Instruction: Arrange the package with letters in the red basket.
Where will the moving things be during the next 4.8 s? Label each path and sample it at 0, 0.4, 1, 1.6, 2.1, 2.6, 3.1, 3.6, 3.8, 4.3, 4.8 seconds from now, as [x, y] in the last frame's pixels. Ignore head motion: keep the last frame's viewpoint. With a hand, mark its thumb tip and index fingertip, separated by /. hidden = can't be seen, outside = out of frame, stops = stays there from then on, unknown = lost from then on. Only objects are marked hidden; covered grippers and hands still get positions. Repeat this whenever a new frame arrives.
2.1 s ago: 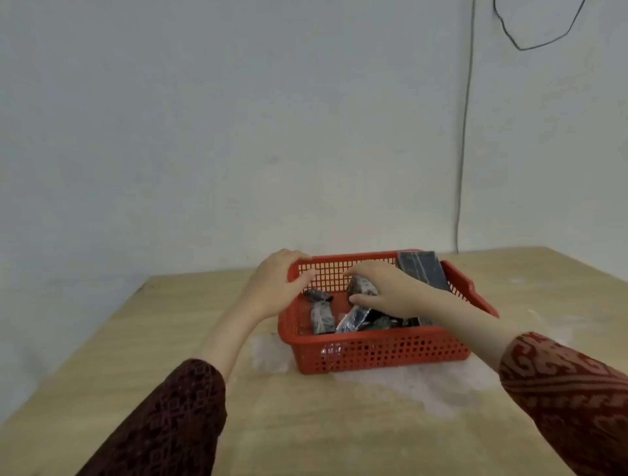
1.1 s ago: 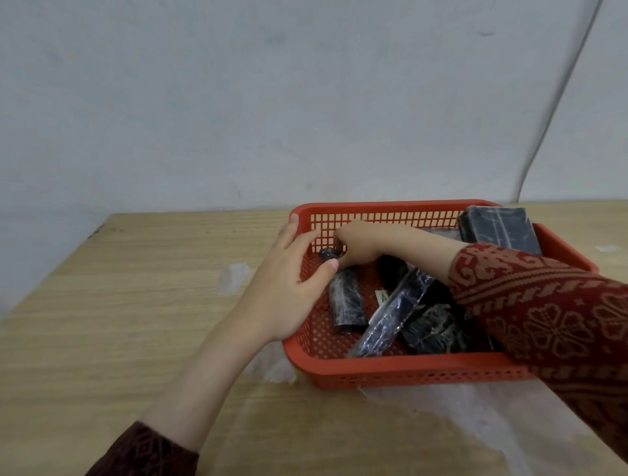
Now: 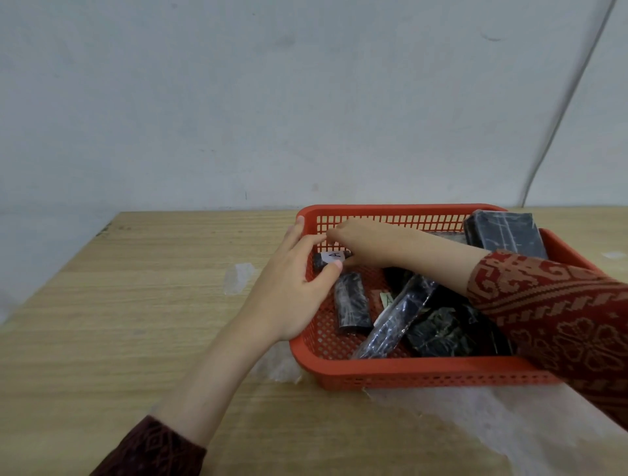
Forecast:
flat black package labeled C: [352, 302] [352, 306] [350, 273] [344, 275] stops
greenish-black package labeled C: [440, 333] [440, 333] [440, 333] [440, 333] [440, 333] [435, 330] [433, 312] [361, 291] [372, 307] [372, 311] [343, 308]
left hand: [339, 259]/[324, 224] [325, 257]/[304, 212] [321, 258]/[305, 215] [317, 257]/[306, 218] stops
right hand: [334, 262]/[333, 244] [326, 314]/[351, 295] [350, 263]/[335, 258] [351, 288]/[332, 258] [414, 339]/[405, 312] [453, 323]/[416, 313] [445, 323]/[442, 298] [376, 301]/[366, 285] [388, 318]/[386, 301] [377, 327]/[374, 296] [346, 323]/[338, 297]

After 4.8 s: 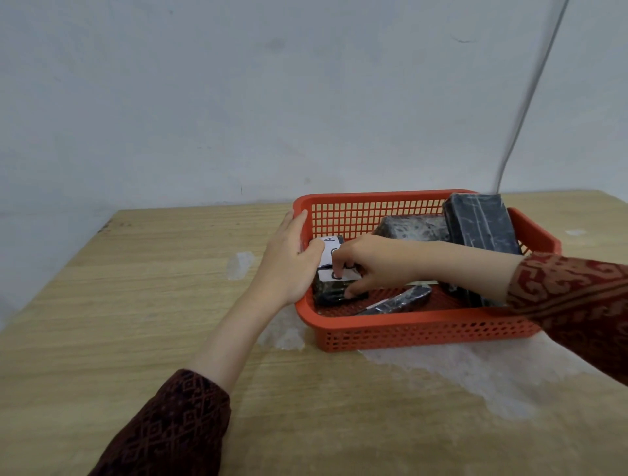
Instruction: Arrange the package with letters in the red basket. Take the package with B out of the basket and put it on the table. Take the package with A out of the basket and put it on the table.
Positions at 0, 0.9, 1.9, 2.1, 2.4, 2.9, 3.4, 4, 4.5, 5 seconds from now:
long thin package labeled B: [396, 301] [384, 301] [601, 327] [611, 339] stops
long black box labeled A: [483, 229] [483, 229] [483, 229] [483, 229] [474, 241] [489, 170] [594, 305] [603, 284] stops
small slim package labeled A: [503, 294] [503, 294] [503, 294] [503, 294] [503, 294] [503, 294] [503, 294] [476, 283] [442, 268] [356, 293]
left hand: [315, 235]/[305, 205] [320, 232]/[307, 208] [469, 327]/[464, 302] [485, 329]/[473, 315] [483, 323]/[473, 304] [492, 320]/[472, 315] [493, 317]/[476, 308] [401, 267]/[403, 262] [342, 222]/[337, 215] [331, 236]/[321, 214]
right hand: [342, 296]/[334, 275] [401, 299]/[396, 291] [591, 343]/[574, 315] outside/[627, 254] [475, 262]/[506, 224] [536, 216]/[555, 161] [616, 318]/outside [465, 297]/[457, 266] [435, 262]/[433, 270] [354, 311]/[346, 286]

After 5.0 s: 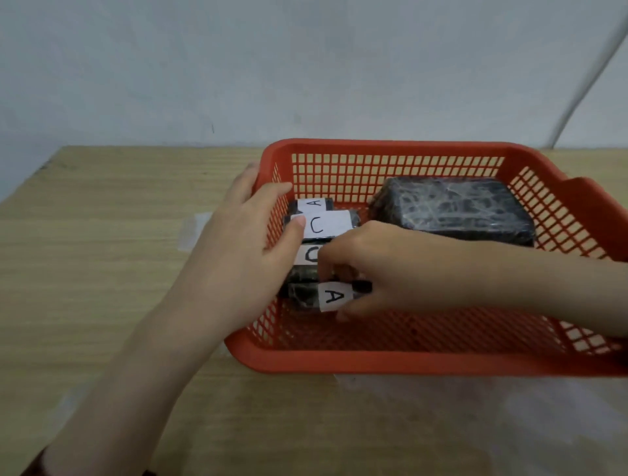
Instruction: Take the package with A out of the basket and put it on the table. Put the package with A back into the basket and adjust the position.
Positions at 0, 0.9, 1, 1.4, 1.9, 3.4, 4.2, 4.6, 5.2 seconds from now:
small slim package labeled A: [331, 295] [316, 302] [317, 307] [334, 312] stops
wide plastic-wrapped box labeled A: [453, 211] [453, 211] [453, 211] [458, 229] [438, 212] [498, 136] [456, 170] [457, 200] [486, 211]
left hand: [301, 210]/[294, 172] [293, 208]/[291, 181] [294, 207]/[289, 183] [360, 212]/[344, 183] [422, 264]/[404, 192] [448, 142]/[426, 143] [416, 191]/[382, 149] [455, 228]/[415, 188] [514, 223]/[493, 177]
right hand: [328, 317]/[322, 279] [327, 316]/[310, 290] [334, 313]/[315, 287] [487, 226]/[479, 193] [475, 278]/[495, 174] [539, 170]/[569, 124] [515, 182]/[560, 121] [479, 212]/[498, 191] outside

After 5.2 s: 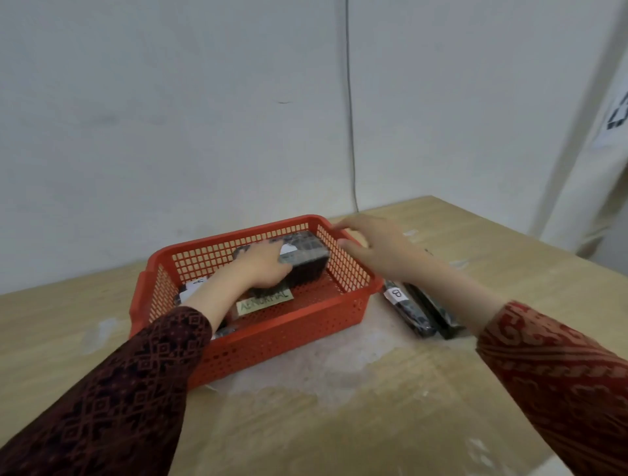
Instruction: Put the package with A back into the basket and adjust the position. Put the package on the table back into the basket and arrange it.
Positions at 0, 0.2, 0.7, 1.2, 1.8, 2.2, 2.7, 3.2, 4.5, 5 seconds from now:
long black box labeled A: [437, 309] [437, 309] [483, 280] [441, 209] [280, 270] [285, 287] [291, 290] [292, 291] [291, 304] [287, 303]
small slim package labeled A: [202, 343] [202, 343] [202, 343] [202, 343] [202, 343] [202, 343] hidden hidden [213, 330] [207, 333]
left hand: [298, 260]/[289, 240] [361, 248]/[357, 225] [440, 289]/[458, 261] [409, 202]/[379, 186] [256, 314]/[246, 263] [262, 323]/[253, 284] [269, 320]/[257, 288] [273, 319]/[261, 282] [224, 336]/[216, 326] [275, 291]/[270, 282]
right hand: [346, 239]/[340, 226] [407, 268]/[413, 243] [482, 294]/[476, 280] [489, 192]/[468, 199] [313, 260]/[327, 242] [308, 292]/[312, 255] [308, 286]/[317, 272] [309, 272]/[329, 290] [265, 324]/[231, 307] [300, 266]/[284, 254]

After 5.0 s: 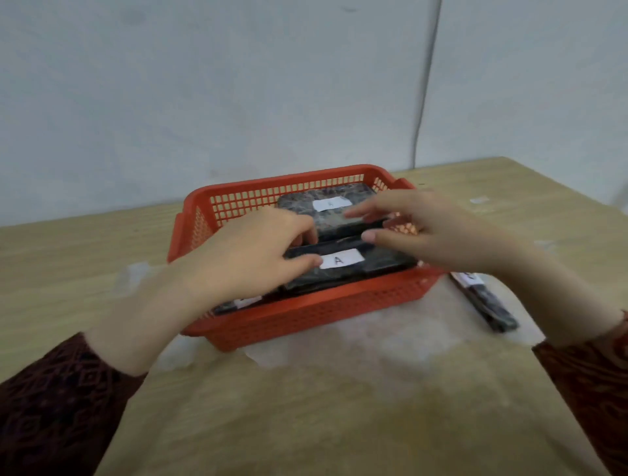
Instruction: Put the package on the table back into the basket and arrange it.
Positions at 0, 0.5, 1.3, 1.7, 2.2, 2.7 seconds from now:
long thin package labeled B: [484, 299] [476, 282] [323, 261] [282, 300] [271, 304] [269, 304]
left hand: [337, 260]/[328, 247] [467, 319]/[464, 246] [245, 293]/[250, 301] [207, 280]/[231, 299] unknown
right hand: [372, 232]/[351, 214] [466, 297]/[475, 287] [339, 270]/[320, 251] [300, 310]/[281, 298] [292, 295]/[295, 298] [288, 296]/[277, 299]

